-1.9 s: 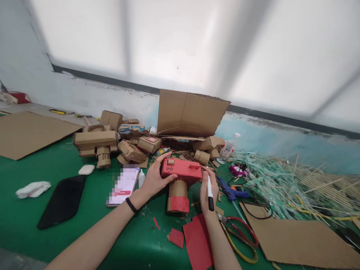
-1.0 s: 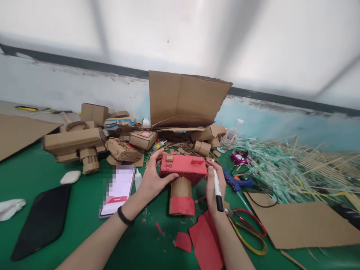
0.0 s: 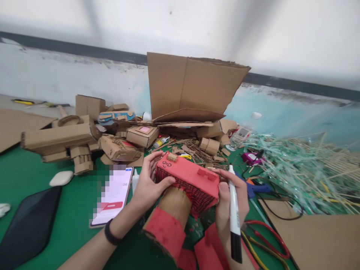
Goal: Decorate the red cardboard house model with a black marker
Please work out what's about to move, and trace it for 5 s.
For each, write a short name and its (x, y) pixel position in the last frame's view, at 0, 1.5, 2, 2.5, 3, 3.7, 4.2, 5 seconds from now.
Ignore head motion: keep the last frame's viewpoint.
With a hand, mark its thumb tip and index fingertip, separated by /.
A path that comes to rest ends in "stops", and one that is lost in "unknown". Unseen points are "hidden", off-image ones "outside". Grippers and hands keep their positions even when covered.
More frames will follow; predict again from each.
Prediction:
red cardboard camera-shaped model: (183, 189) (183, 176) (185, 168) (188, 172) (196, 181) (197, 182) (187, 178) (192, 184)
white marker with black cap: (234, 214) (219, 209) (230, 200) (266, 197) (270, 194) (262, 196) (231, 191) (270, 204)
left hand: (176, 177)/(161, 154) (161, 165)/(165, 160) (146, 160)/(148, 158) (178, 173)/(165, 152) (185, 191)/(173, 159) (184, 191)/(170, 157) (173, 173)/(163, 155) (181, 197)/(170, 157)
right hand: (221, 183)/(220, 174) (205, 184)/(210, 176) (220, 175)/(222, 169) (256, 167)/(239, 151) (237, 173)/(230, 179) (250, 164)/(244, 156) (208, 178)/(217, 154) (240, 182)/(235, 184)

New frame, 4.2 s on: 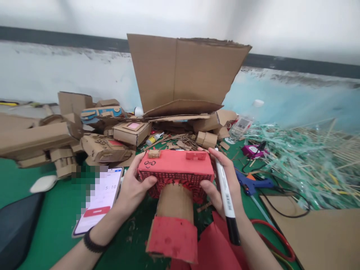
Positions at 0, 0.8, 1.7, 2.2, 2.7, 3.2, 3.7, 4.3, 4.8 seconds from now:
red cardboard camera-shaped model: (176, 180) (179, 189) (186, 170) (180, 201) (188, 168) (182, 171) (190, 181) stops
white marker with black cap: (226, 195) (274, 216) (242, 198) (237, 201) (233, 196) (244, 201) (227, 245) (218, 237) (215, 240)
left hand: (159, 176)/(152, 153) (167, 204)/(155, 158) (155, 168)/(156, 158) unknown
right hand: (200, 180)/(210, 151) (236, 187)/(231, 188) (225, 175)/(235, 155) (216, 196)/(234, 162) (204, 187)/(228, 165) (229, 181)/(233, 160) (184, 209)/(191, 210) (184, 200)/(188, 215) (182, 203)/(187, 222)

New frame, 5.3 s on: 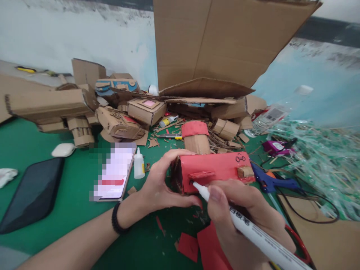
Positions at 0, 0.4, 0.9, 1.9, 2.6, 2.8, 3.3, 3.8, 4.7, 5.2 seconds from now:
red cardboard camera-shaped model: (211, 169) (212, 168) (213, 168) (212, 167) (211, 167) (211, 168) (212, 168) (212, 168) (204, 157) (203, 158)
white marker with black cap: (251, 230) (267, 233) (271, 233) (274, 230) (265, 235) (263, 235) (264, 238) (274, 235) (309, 229) (321, 213)
left hand: (205, 213)/(193, 155) (204, 214)/(192, 154) (203, 215)/(193, 153) (203, 211)/(192, 153) (203, 210)/(191, 152) (202, 209)/(191, 152) (202, 210)/(190, 152) (202, 210)/(190, 152) (192, 186)/(177, 139) (196, 187)/(180, 138)
right hand: (209, 185)/(212, 203) (220, 184)/(220, 198) (222, 184)/(226, 203) (222, 181)/(222, 194) (220, 186)/(223, 206) (216, 185)/(220, 207) (215, 186)/(220, 205) (220, 185)/(221, 202) (273, 185)/(274, 183) (282, 167)/(305, 147)

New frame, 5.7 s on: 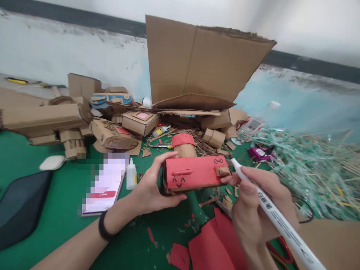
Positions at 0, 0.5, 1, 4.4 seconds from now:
white marker with black cap: (281, 213) (280, 216) (281, 215) (235, 206)

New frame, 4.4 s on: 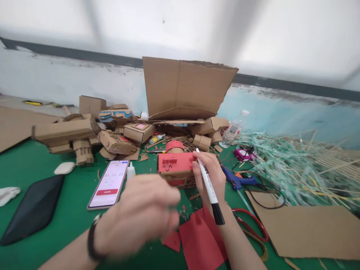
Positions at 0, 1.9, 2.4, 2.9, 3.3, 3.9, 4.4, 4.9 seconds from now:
white marker with black cap: (209, 187) hidden (216, 179) (225, 187) (224, 186) (216, 184) (208, 186) (206, 183)

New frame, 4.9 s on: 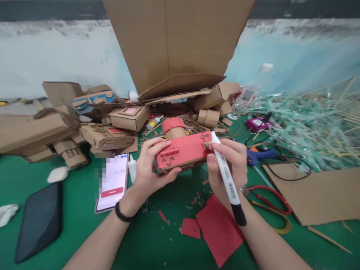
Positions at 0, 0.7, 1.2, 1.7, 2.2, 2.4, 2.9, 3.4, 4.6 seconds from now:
white marker with black cap: (227, 177) (225, 177) (223, 178) (215, 181) (213, 181) (212, 177) (216, 175) (230, 173) (252, 161)
left hand: (182, 169)/(170, 144) (180, 178)/(165, 140) (182, 178)/(167, 143) (182, 177)/(168, 146) (180, 177)/(166, 148) (178, 178)/(165, 149) (178, 178)/(164, 147) (175, 168)/(158, 140) (182, 177)/(159, 138)
right hand: (208, 155)/(213, 146) (206, 156)/(210, 146) (205, 156)/(208, 147) (202, 157)/(202, 151) (201, 158)/(200, 150) (201, 158)/(206, 145) (202, 162)/(213, 144) (213, 161)/(228, 144) (225, 140)/(247, 110)

